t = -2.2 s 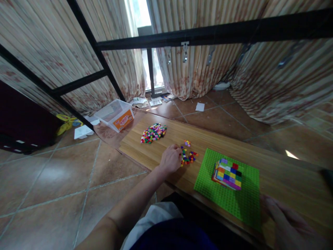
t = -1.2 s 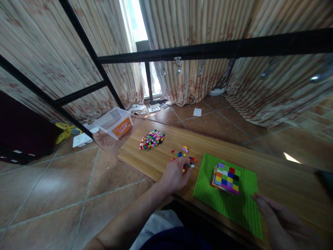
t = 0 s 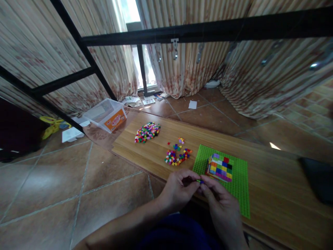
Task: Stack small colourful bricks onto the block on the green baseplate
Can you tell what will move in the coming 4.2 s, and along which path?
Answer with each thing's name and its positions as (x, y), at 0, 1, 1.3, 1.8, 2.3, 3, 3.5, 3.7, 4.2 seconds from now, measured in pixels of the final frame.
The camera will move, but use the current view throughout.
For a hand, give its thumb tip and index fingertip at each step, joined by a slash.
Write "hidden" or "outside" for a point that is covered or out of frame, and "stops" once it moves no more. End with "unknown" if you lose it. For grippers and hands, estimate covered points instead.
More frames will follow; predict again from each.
small lime-green brick: (198, 181) (172, 167) (176, 166) (210, 169) (215, 159) stops
small dark purple brick: (201, 182) (184, 167) (184, 163) hidden hidden hidden hidden hidden hidden
left hand: (204, 185)/(202, 183) (175, 168)/(175, 163) (177, 167)/(177, 165) (208, 171)/(213, 172) (208, 158)/(213, 158) (213, 158)/(215, 159) (215, 157)/(215, 158) (214, 157)/(215, 158) (205, 156)/(205, 160)
right hand: (201, 184)/(199, 178) (186, 168)/(181, 167) (186, 165)/(183, 162) (211, 174)/(209, 169) (218, 163)/(216, 161) (219, 161)/(217, 161) (218, 161)/(216, 162) (218, 161)/(215, 162) (225, 175)/(223, 170)

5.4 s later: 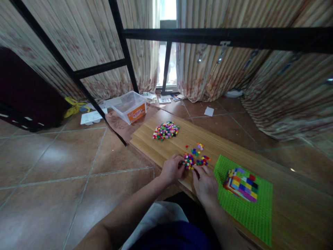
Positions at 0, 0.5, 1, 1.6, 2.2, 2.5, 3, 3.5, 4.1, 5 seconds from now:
left hand: (184, 166)/(186, 163) (181, 166)/(185, 164) (186, 170)/(186, 159) (187, 167)/(187, 158) (184, 168)/(188, 159) (183, 168)/(188, 158) (185, 162)/(187, 156) (188, 154)/(190, 154) (189, 152)/(193, 152) (215, 192)/(211, 192)
right hand: (194, 170)/(192, 166) (194, 179)/(191, 176) (195, 186)/(193, 178) (199, 164)/(196, 160) (200, 147)/(197, 147) (199, 151)/(196, 151) (196, 150)/(195, 152) (197, 150)/(195, 150) (233, 220)/(229, 214) (210, 200)/(207, 190)

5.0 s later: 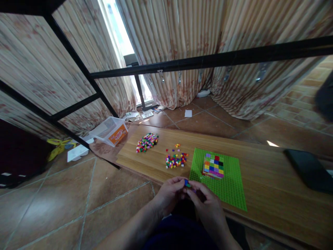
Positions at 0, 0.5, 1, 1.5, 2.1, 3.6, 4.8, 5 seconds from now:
small green brick: (188, 185) (182, 191) hidden hidden (216, 162) (211, 160) (210, 163) (211, 163)
left hand: (187, 181)/(188, 182) (184, 190)/(183, 191) (170, 190)/(170, 191) (177, 190)/(177, 191) (184, 190)/(184, 191) stops
right hand: (188, 189)/(186, 182) (185, 193)/(181, 195) (180, 169)/(179, 172) (190, 176)/(189, 176) (218, 164)/(214, 159) (214, 161)/(212, 160) (216, 168)/(210, 160) (217, 169)/(210, 161)

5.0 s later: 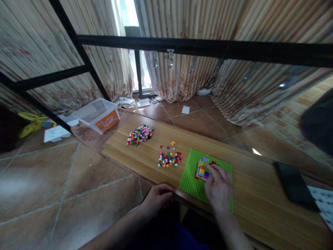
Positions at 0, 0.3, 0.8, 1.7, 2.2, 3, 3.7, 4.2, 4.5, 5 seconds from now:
small blue brick: hidden hidden (196, 190) (214, 168) (210, 165) hidden hidden (211, 168) stops
left hand: (175, 196)/(174, 194) (178, 195)/(176, 193) (200, 188)/(199, 185) (209, 175)/(207, 172) (206, 158)/(210, 152) (211, 165)/(211, 156) (211, 163)/(211, 156) (204, 173)/(207, 168) (210, 176)/(205, 163) (206, 180)/(208, 164)
right hand: (211, 174)/(205, 165) (212, 173)/(206, 163) (196, 198)/(196, 185) (218, 176)/(215, 171) (212, 168)/(210, 164) (210, 167)/(210, 161) (219, 174)/(221, 167) (215, 184)/(213, 175) (219, 186)/(223, 175) (210, 180)/(209, 166)

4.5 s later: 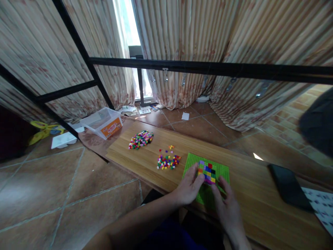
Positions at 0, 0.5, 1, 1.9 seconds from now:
left hand: (204, 176)/(201, 164) (201, 180)/(203, 165) (185, 182)/(185, 163) (157, 173)/(156, 160)
right hand: (213, 186)/(218, 176) (205, 180)/(205, 167) (197, 177)/(196, 167) (167, 159)/(164, 159)

